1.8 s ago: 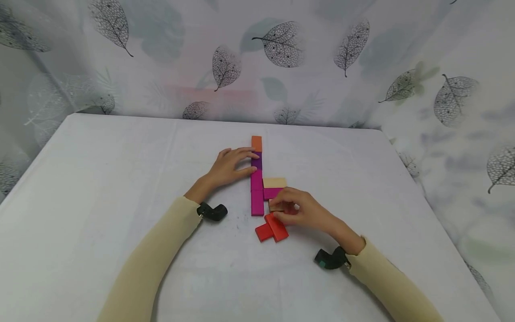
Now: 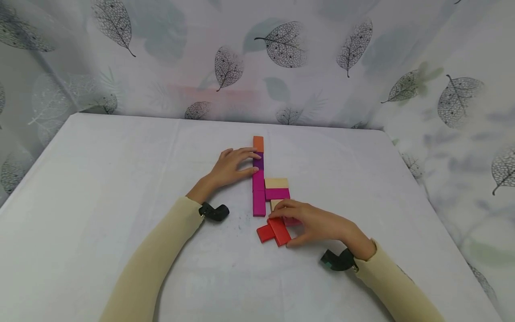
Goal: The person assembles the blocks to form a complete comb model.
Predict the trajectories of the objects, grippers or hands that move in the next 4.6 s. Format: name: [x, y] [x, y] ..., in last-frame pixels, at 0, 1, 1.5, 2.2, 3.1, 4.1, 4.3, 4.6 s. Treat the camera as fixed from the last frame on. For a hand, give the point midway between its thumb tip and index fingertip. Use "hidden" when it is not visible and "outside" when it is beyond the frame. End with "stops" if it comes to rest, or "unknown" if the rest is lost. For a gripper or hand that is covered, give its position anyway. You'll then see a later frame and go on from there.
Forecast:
long orange-red block: [279, 232] [280, 234] [280, 234] [275, 235] [259, 244] [254, 243] [257, 242] [262, 238]
right hand: [279, 233] [279, 235] [279, 237] [276, 238] [259, 246] [255, 244] [257, 243] [262, 241]

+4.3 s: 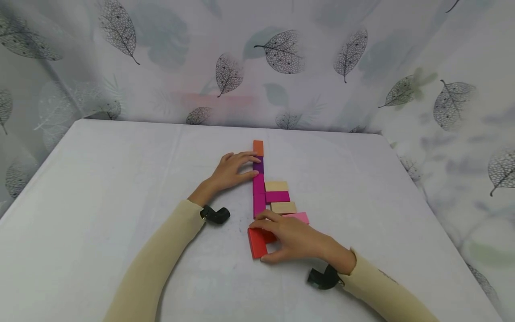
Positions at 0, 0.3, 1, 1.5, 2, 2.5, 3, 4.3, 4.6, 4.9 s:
long orange-red block: [257, 243] [262, 240] [263, 237] [262, 234] stops
right hand: [258, 245] [262, 243] [263, 241] [262, 239] [262, 237] [262, 236] [263, 237] [275, 231] stops

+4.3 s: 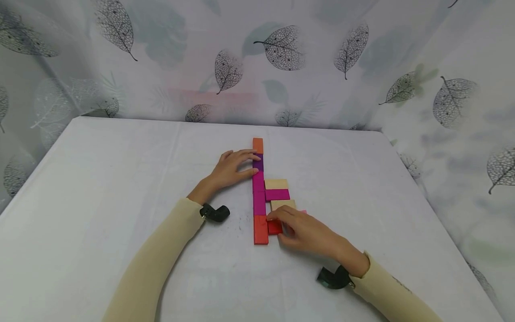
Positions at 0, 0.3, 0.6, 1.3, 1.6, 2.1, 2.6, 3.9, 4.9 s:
small red block: [275, 228] [275, 228] [276, 228] [275, 229] [270, 230] [269, 229] [266, 228] [273, 233] [273, 241]
right hand: [275, 229] [276, 230] [274, 231] [273, 233] [271, 233] [267, 233] [263, 232] [276, 235] [274, 245]

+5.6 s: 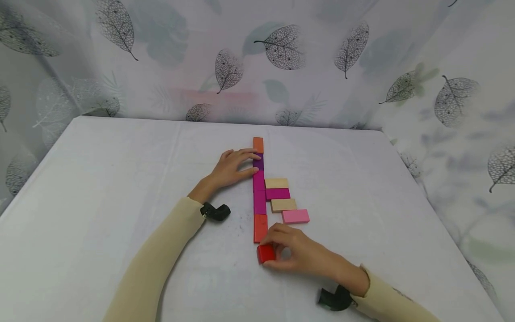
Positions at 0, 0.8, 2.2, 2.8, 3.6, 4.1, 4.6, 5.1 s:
right hand: [265, 258] [260, 258] [262, 254] [272, 243] [279, 225] [285, 219] [291, 221] [295, 221]

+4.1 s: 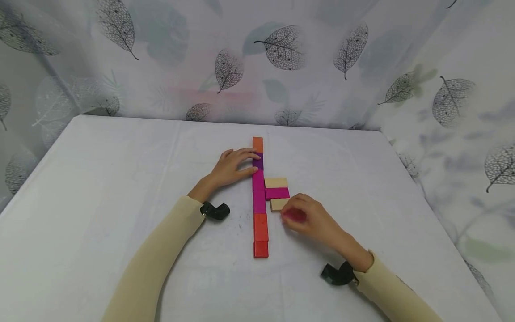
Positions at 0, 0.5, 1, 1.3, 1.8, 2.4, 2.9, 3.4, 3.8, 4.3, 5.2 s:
light pink block: [295, 216] [295, 216] [295, 216] [295, 217] [294, 221] [292, 214] [290, 205] [290, 197] [289, 189] [287, 181] [284, 171]
right hand: [285, 218] [290, 220] [294, 221] [295, 220] [292, 223] [291, 216] [290, 207] [288, 199] [289, 191] [288, 183] [284, 174]

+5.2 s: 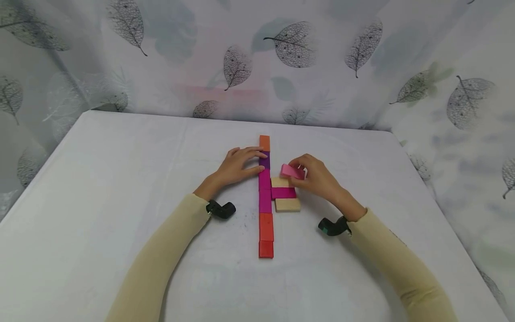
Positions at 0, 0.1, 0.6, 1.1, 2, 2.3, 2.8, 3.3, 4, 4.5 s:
light pink block: [292, 172] [292, 172] [289, 168] [288, 165] [286, 152] [284, 149] [282, 144] stops
right hand: [291, 174] [291, 174] [288, 169] [288, 165] [286, 152] [285, 149] [282, 144] [280, 141] [280, 141] [289, 144]

